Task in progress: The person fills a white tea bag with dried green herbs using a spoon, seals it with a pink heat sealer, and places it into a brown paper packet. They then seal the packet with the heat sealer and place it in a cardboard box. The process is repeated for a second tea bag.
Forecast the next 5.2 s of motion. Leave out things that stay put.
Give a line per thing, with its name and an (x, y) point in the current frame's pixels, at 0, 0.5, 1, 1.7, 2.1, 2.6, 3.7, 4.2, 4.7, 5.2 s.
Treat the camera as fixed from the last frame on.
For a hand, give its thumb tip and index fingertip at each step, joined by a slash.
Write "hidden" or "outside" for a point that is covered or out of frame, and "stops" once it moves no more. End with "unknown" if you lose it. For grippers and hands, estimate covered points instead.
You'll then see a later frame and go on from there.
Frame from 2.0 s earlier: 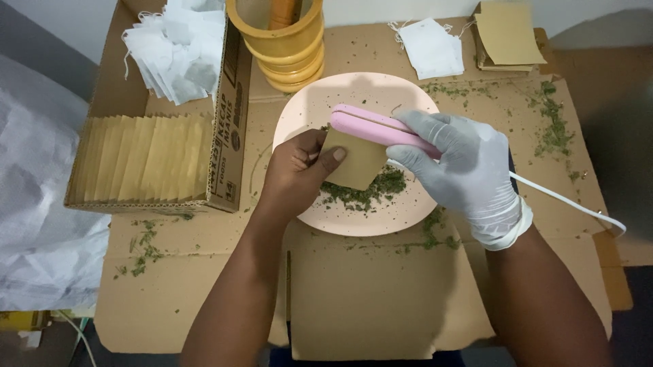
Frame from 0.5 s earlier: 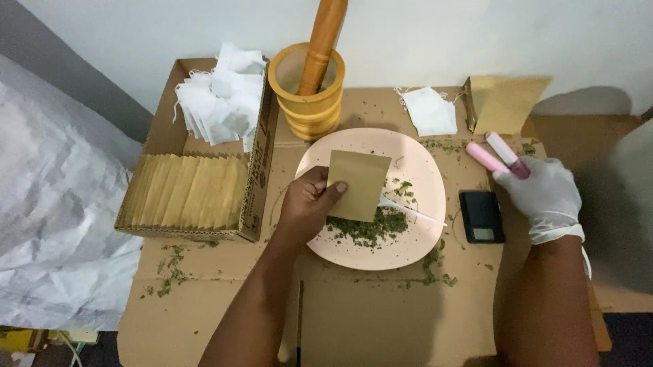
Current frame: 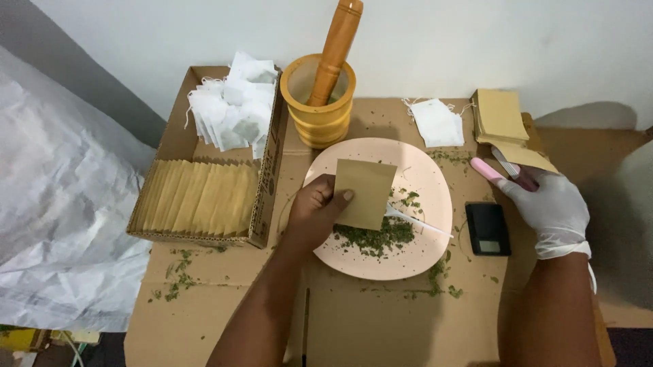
brown paper packet: (363, 194) (362, 191) (363, 194) (360, 194) (353, 180) (344, 181) (203, 165) (225, 173) (244, 181) hidden
brown paper packet: (527, 157) (529, 143) (509, 115) (496, 115) stops
left hand: (349, 190)/(348, 195) (348, 189)/(348, 192) (353, 193)/(356, 186) (348, 195)/(350, 187) (340, 180)/(342, 178) (328, 172)/(326, 163) (194, 190)/(182, 200) (218, 200)/(209, 212) (233, 213)/(239, 200) (239, 208)/(244, 207)
right hand: (480, 168)/(543, 194) (539, 153)/(544, 159) (532, 121)/(533, 120) (523, 101)/(522, 98) (413, 155)/(414, 131) (366, 188)/(368, 168) (340, 188)/(337, 160) (343, 188)/(339, 161) stops

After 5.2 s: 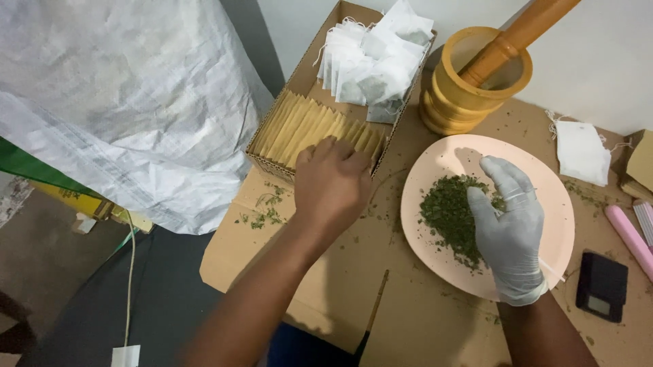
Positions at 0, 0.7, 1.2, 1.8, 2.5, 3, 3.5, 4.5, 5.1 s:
left hand: (357, 171)/(360, 171) (364, 165)/(369, 162) (366, 167)/(367, 166) (362, 170)/(368, 165) (365, 63)/(373, 59) (367, 67)/(379, 63) (365, 49)/(378, 49) (489, 182)/(489, 172) (488, 194)/(492, 184)
right hand: (476, 188)/(486, 161) (479, 187)/(491, 161) (486, 186)/(497, 159) (487, 186)/(497, 161) (458, 180)/(466, 153) (459, 180)/(468, 154) (460, 180)/(470, 154) (524, 192)/(549, 168) (511, 192)/(534, 172)

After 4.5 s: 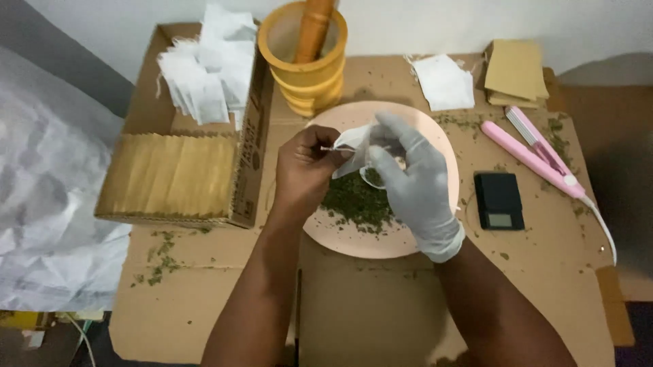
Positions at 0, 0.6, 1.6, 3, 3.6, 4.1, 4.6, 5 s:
left hand: (347, 149)/(342, 140) (350, 160)/(350, 150) (347, 157)/(347, 155) (343, 156)/(346, 147) (339, 159)/(330, 149) stops
right hand: (370, 148)/(378, 117) (361, 152)/(370, 126) (369, 146)/(372, 119) (519, 184)/(518, 171) (522, 212)/(519, 178) (520, 212)/(515, 178) (527, 194)/(520, 178) (525, 193)/(519, 177)

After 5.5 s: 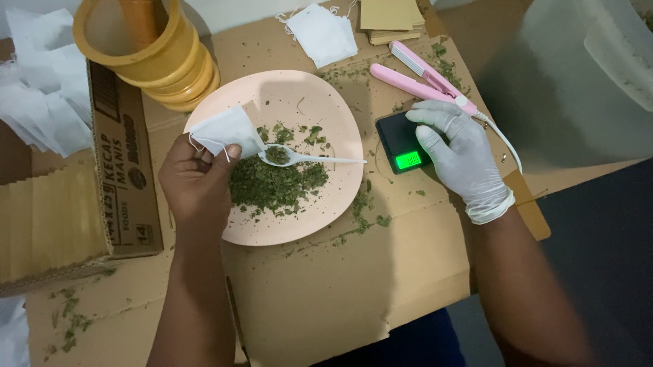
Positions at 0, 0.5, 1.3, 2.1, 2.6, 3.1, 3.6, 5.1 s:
white tea bag: (229, 134) (229, 134) (228, 134) (229, 135) (230, 135) (312, 137) (357, 131) (412, 117)
left hand: (230, 148)/(217, 140) (228, 150)/(214, 139) (229, 149)/(216, 140) (228, 150)/(216, 142) (233, 150)/(220, 140) (312, 159)/(302, 135) (346, 150)/(331, 130) (284, 161)/(273, 134)
right hand: (418, 127)/(408, 113) (417, 128)/(408, 115) (418, 127)/(407, 114) (417, 126)/(407, 114) (417, 127)/(407, 115) (371, 145)/(368, 120) (374, 140)/(376, 121) (424, 126)/(404, 116)

